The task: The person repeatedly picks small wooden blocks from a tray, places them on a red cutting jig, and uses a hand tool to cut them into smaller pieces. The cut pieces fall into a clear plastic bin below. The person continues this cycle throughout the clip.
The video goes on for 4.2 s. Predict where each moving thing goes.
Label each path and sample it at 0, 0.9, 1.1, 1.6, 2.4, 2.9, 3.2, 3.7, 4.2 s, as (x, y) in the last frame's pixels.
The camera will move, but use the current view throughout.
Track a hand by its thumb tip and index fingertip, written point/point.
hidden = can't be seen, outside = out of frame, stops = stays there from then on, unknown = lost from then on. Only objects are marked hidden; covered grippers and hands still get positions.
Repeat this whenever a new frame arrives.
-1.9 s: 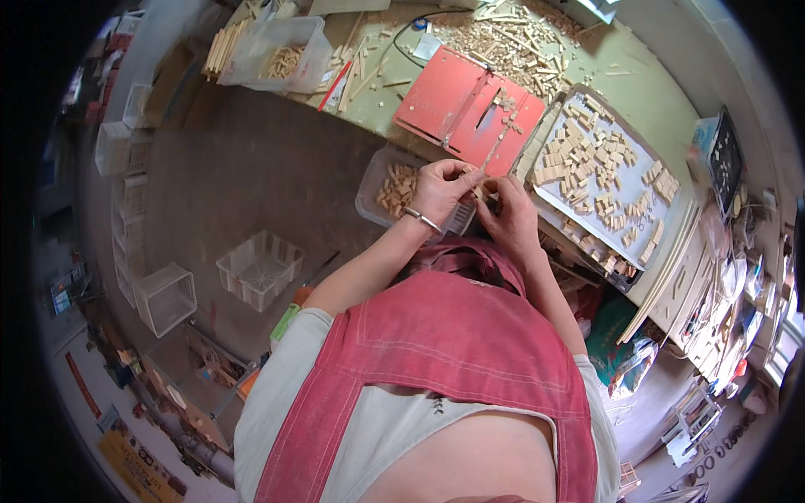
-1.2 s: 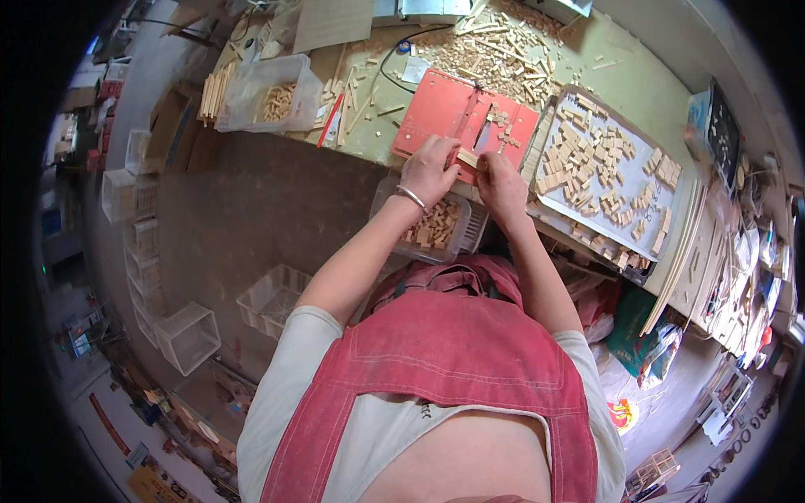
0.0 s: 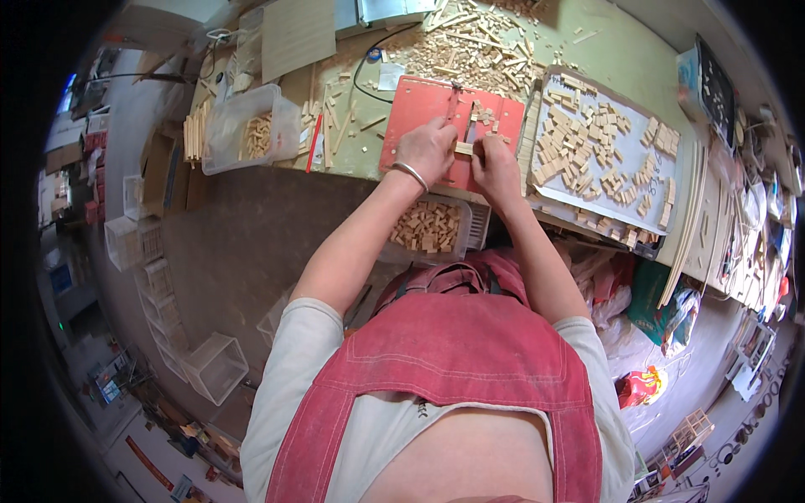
small wooden block: (464, 148) (447, 157) (445, 170) (430, 214) (478, 207) (459, 194) (453, 174) (446, 168) (448, 156)
short cut wooden piece: hidden (479, 161) (479, 176) (501, 193) (497, 204) (518, 217) (529, 215) stops
left hand: (448, 147)/(448, 142) (441, 165)/(440, 151) (438, 185)/(438, 169) (424, 227)/(426, 216) (466, 205)/(472, 203) (452, 195)/(455, 192) (451, 184)/(451, 174) (437, 168)/(438, 164) (440, 156)/(440, 154)
right hand: (476, 154)/(479, 150) (479, 165)/(483, 161) (482, 186)/(482, 182) (508, 198)/(501, 196) (498, 212)/(501, 213) (522, 212)/(526, 213) (533, 211)/(536, 212) (534, 217)/(538, 216) (529, 219)/(533, 220)

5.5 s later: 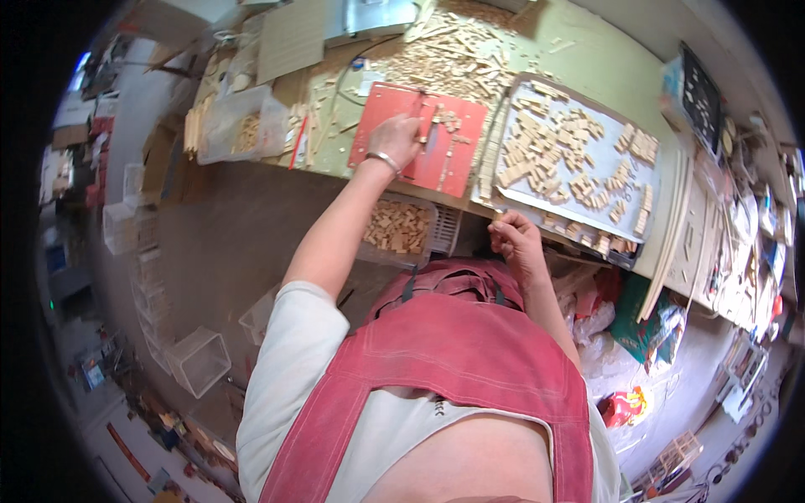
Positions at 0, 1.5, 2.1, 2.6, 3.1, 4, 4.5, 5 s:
short cut wooden piece: (498, 216) (579, 163) hidden hidden hidden hidden hidden hidden
slim wooden block: hidden hidden hidden (563, 185) (571, 182) (494, 197) (424, 167) (428, 162)
left hand: (416, 138)/(413, 135) (412, 298)/(402, 288) (418, 299)/(407, 290) (420, 305)/(410, 299) (421, 300)/(411, 292) (421, 208)/(415, 194) (407, 169)/(406, 161) (412, 160)/(411, 156)
right hand: (496, 221)/(500, 224) (578, 180)/(579, 177) (575, 182)/(575, 178) (574, 185)/(576, 180) (581, 187)/(580, 180) (486, 197)/(489, 191) (434, 173)/(438, 167) (438, 166)/(443, 165)

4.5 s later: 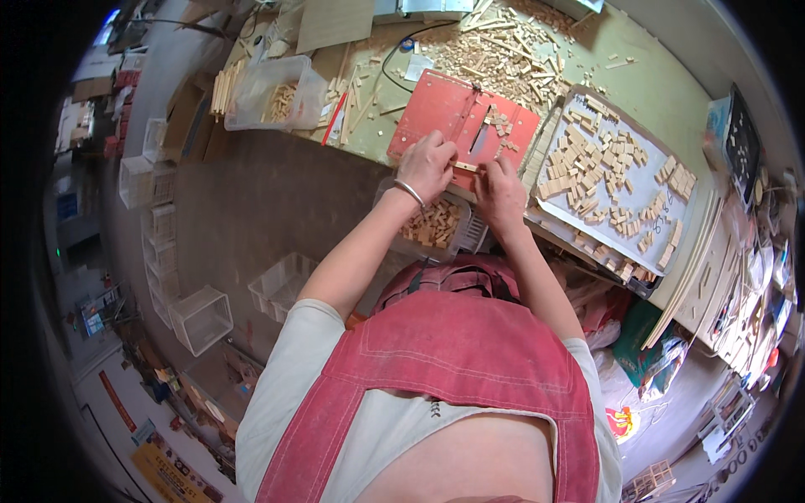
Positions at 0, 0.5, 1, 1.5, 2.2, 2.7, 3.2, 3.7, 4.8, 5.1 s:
slim wooden block: (465, 166) (470, 161) (479, 142) (451, 180) hidden hidden hidden hidden hidden hidden
short cut wooden piece: hidden hidden hidden (467, 179) (547, 225) hidden hidden hidden hidden hidden
left hand: (447, 164)/(448, 157) (453, 156)/(454, 152) (464, 140)/(463, 135) (442, 180)/(442, 175) (394, 257)/(387, 231) (424, 276)/(414, 253) (439, 286)/(428, 267) (450, 286)/(436, 266) (413, 279)/(403, 260) (397, 262)/(389, 244)
right hand: (475, 173)/(480, 169) (480, 167)/(485, 167) (488, 148)/(495, 149) (475, 182)/(479, 181) (547, 229)/(550, 224) (584, 212)/(588, 198) (575, 213)/(584, 191) (564, 206)/(568, 194) (541, 195)/(557, 186) (546, 199)/(562, 190)

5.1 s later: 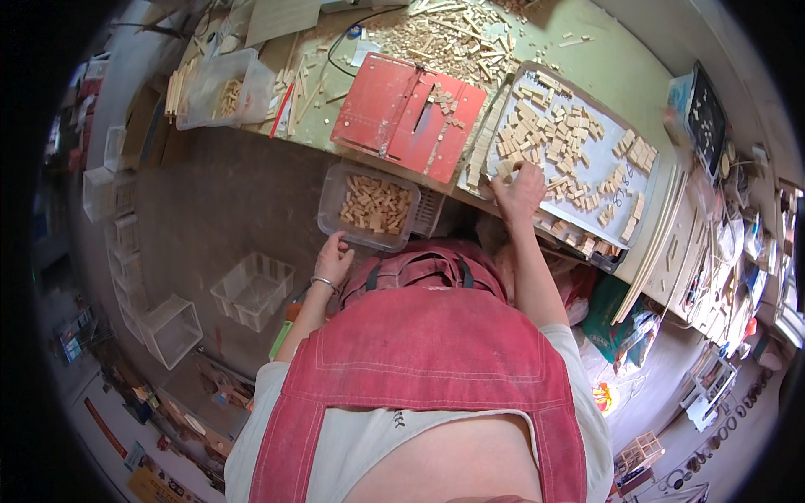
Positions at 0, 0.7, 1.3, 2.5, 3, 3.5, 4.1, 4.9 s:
row of small wooden blocks: (506, 169) (408, 148) (405, 142) (415, 119) (420, 107) (396, 169) hidden hidden
row of small wooden blocks: (517, 158) (517, 158) (517, 158) (517, 158) (517, 158) (517, 158) (517, 158) (500, 152)
left hand: (352, 251)/(343, 234) (398, 161)/(405, 132) (401, 146)/(403, 128) (405, 128)/(410, 106) (410, 116)/(415, 94) (386, 171)/(390, 152) (348, 235)/(347, 206) (344, 233)/(340, 205)
right hand: (499, 177)/(516, 168) (424, 164)/(434, 145) (413, 153)/(416, 147) (458, 212)/(460, 200) (468, 228)/(472, 218) (470, 231)/(472, 221) (503, 183)/(513, 175) (490, 163)/(506, 153)

